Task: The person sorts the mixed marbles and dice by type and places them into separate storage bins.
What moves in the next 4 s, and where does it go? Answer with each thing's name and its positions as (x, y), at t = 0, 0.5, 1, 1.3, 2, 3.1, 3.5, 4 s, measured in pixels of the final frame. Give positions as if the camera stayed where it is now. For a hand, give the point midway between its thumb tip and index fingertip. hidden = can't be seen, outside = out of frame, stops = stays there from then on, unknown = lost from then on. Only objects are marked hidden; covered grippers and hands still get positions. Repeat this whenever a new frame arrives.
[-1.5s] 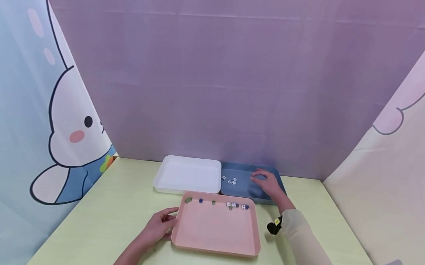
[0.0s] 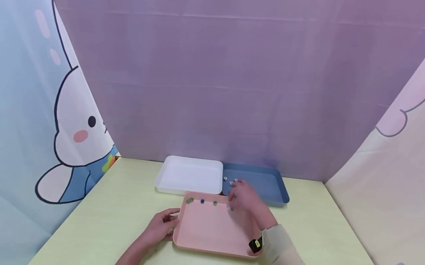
white die: (230, 205) (229, 205) (229, 206) (229, 206) (229, 194) (247, 182) (251, 180) (253, 179)
right hand: (228, 204) (230, 206) (230, 208) (229, 207) (227, 197) (245, 184) (250, 182) (252, 180)

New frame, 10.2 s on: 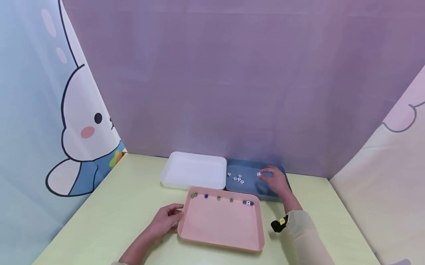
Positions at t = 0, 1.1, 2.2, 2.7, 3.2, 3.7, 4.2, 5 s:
white die: (248, 202) (248, 202) (248, 202) (248, 202) (246, 199) (243, 196) (241, 193) (242, 176)
right hand: (258, 175) (258, 176) (246, 195) (248, 201) (247, 199) (249, 197) (239, 196) (242, 179)

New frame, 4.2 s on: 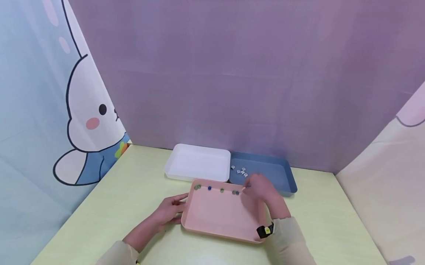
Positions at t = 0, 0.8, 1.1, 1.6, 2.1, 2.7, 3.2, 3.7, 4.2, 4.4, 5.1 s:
white die: (244, 187) (246, 171) (250, 168) (256, 165) (251, 177) stops
right hand: (242, 190) (245, 173) (248, 170) (255, 166) (258, 164) (260, 167) (261, 191) (260, 210) (261, 213) stops

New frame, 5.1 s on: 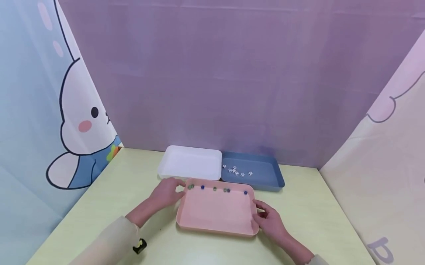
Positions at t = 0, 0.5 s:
left hand: (185, 190) (212, 182)

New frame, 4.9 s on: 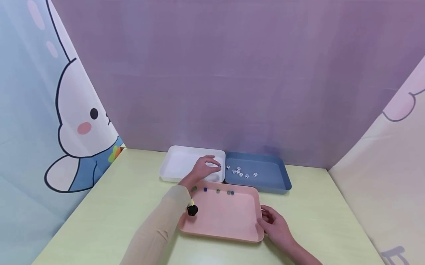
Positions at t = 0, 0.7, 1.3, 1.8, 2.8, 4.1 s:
blue marble: (220, 166) (220, 167) (221, 180) hidden hidden hidden
blue marble: (232, 193) (232, 193) (232, 193) (232, 193) (233, 192) (229, 180)
left hand: (219, 168) (220, 168) (221, 168) (222, 177) (231, 192) (229, 182)

